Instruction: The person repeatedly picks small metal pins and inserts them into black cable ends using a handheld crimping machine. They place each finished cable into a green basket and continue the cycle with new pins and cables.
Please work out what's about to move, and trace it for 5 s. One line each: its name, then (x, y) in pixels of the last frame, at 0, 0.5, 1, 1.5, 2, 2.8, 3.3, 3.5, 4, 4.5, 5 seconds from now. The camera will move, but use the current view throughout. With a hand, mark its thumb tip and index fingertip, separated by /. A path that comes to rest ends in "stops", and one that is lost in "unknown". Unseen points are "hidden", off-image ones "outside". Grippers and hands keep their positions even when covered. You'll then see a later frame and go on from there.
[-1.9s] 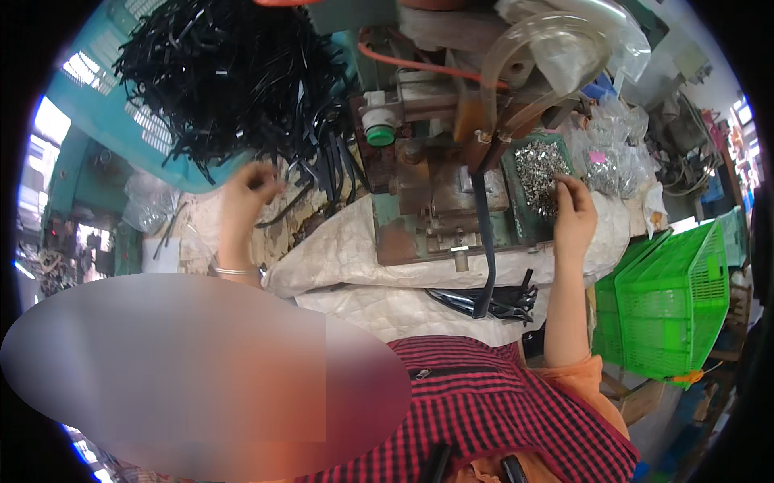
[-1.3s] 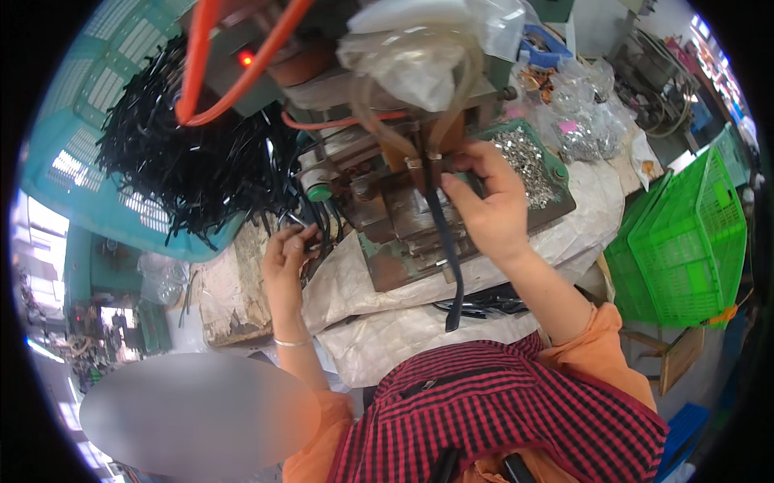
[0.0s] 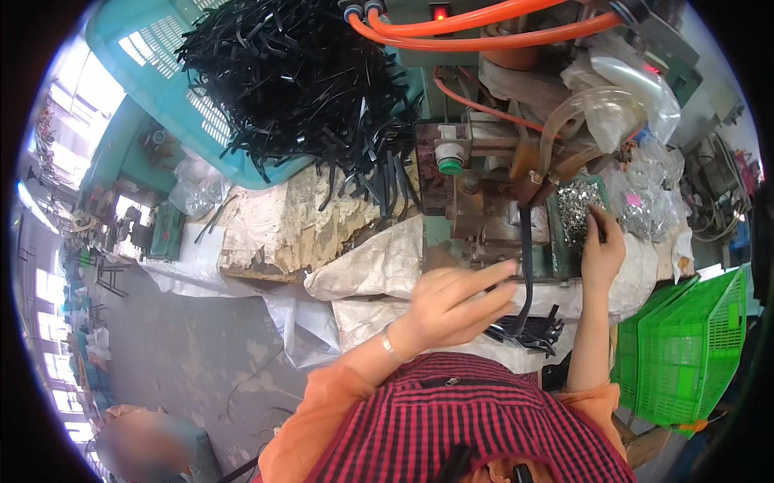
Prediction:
black plastic strip with curved end: hidden hidden (332, 184) (393, 236) (525, 267) (524, 265) (524, 265) (524, 265) hidden hidden hidden
black plastic strip with curved end: hidden hidden hidden hidden hidden hidden hidden (315, 182) (440, 237) (529, 270) (530, 272)
left hand: (490, 296)/(496, 283) (380, 182)/(368, 174) (333, 196)/(330, 187) (430, 219)/(422, 207) (528, 272)/(531, 270) (351, 156)/(332, 139) (316, 188)/(311, 185) (321, 186)/(319, 179) (470, 223)/(469, 213) (527, 271)/(534, 266) (371, 253)/(371, 246)
right hand: (594, 221)/(595, 212) (591, 215)/(593, 207) (559, 214)/(565, 200) (528, 204)/(546, 173) (573, 222)/(581, 214) (590, 221)/(592, 210) (546, 206)/(551, 190) (530, 206)/(546, 183) (540, 235)/(551, 193) (580, 221)/(584, 216) (600, 223)/(600, 217)

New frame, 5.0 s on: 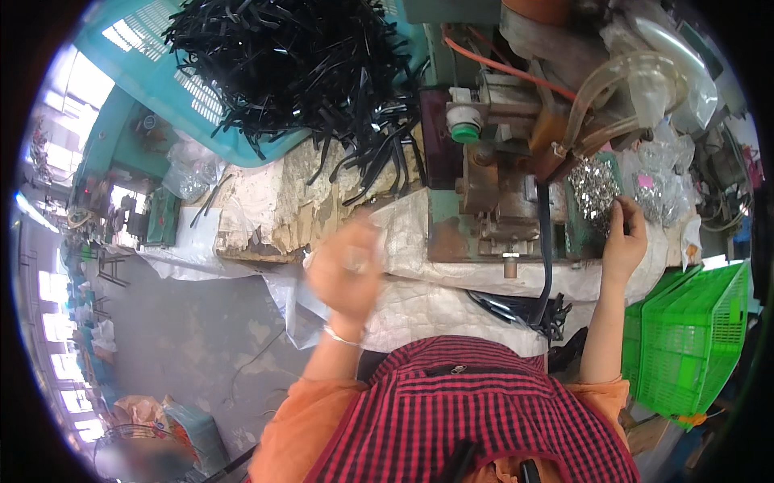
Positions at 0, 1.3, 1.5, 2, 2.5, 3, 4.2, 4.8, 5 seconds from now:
black plastic strip with curved end: hidden (363, 156) (427, 180) (537, 248) (542, 250) (542, 250) hidden hidden hidden
black plastic strip with curved end: hidden hidden hidden hidden hidden (356, 122) (544, 249) stops
left hand: (373, 231)/(373, 223) (439, 130)/(423, 107) (486, 184)/(484, 163) (549, 262)/(551, 258) (442, 197)/(418, 164) (368, 151)/(363, 146) (530, 261)/(539, 254) (543, 271)/(554, 259) (480, 282)/(487, 276)
right hand: (613, 203)/(613, 196) (545, 175)/(561, 138) (555, 206)/(568, 162) (601, 194)/(605, 190) (609, 198)/(610, 189) (595, 194)/(597, 183) (585, 199)/(596, 173) (578, 185)/(594, 180) (593, 194)/(598, 193)

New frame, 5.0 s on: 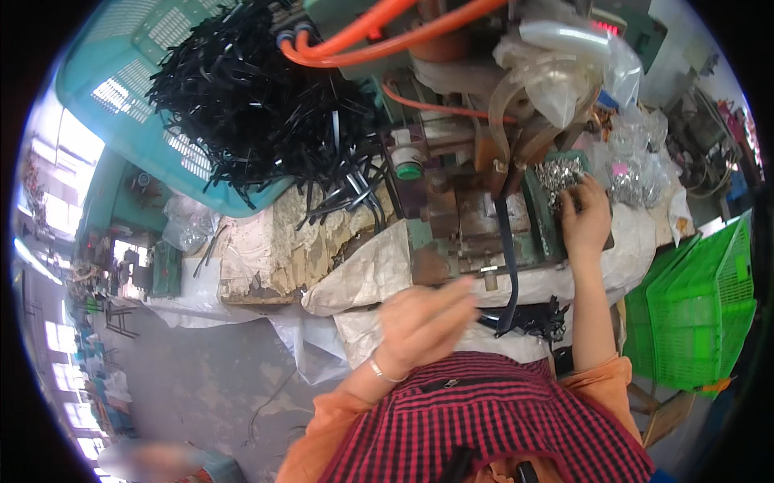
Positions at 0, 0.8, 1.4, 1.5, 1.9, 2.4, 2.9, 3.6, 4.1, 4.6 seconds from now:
black plastic strip with curved end: hidden (312, 191) (342, 194) (339, 159) (504, 257) (509, 255) (505, 254) (505, 254) hidden hidden
black plastic strip with curved end: hidden hidden hidden hidden hidden hidden hidden (339, 193) (371, 184) (510, 261)
left hand: (458, 297)/(461, 291) (320, 190)/(310, 192) (355, 170)/(347, 165) (356, 153)/(354, 149) (513, 265)/(512, 258) (509, 274)/(516, 265) (327, 218)/(333, 205) (344, 196)/(343, 199) (405, 178)/(390, 170) (512, 259)/(514, 258)
right hand: (568, 195)/(574, 192) (588, 228)/(583, 215) (506, 191)/(510, 152) (503, 196)/(507, 154) (578, 214)/(586, 202) (570, 193)/(576, 190) (570, 191)/(568, 181) (515, 187)/(521, 157) (507, 198)/(513, 148) (565, 202)/(572, 193)

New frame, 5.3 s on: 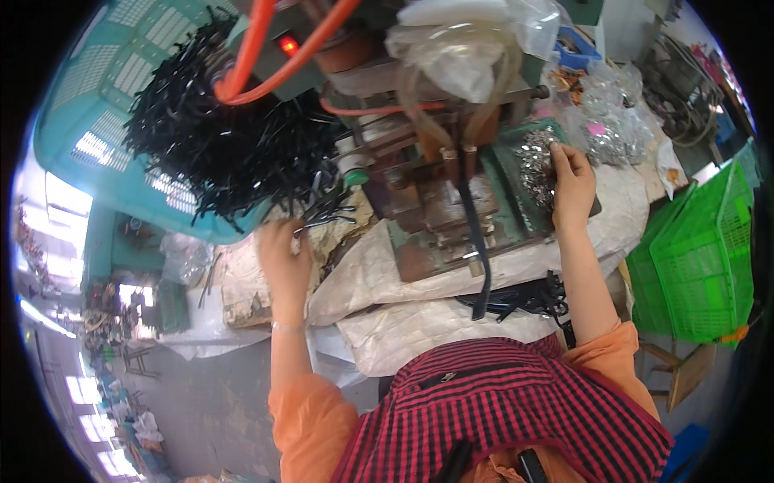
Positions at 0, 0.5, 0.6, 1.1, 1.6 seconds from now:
black plastic strip with curved end: hidden (317, 193) (314, 194) (319, 233) (474, 239)
left hand: (301, 237)/(298, 228) (321, 225)/(319, 218) (317, 225)/(315, 218) (346, 243)/(342, 242) (483, 246)/(485, 244)
right hand: (554, 149)/(550, 146) (552, 186)/(550, 174) (513, 180)/(511, 166) (468, 180)/(475, 142) (540, 179)/(543, 166)

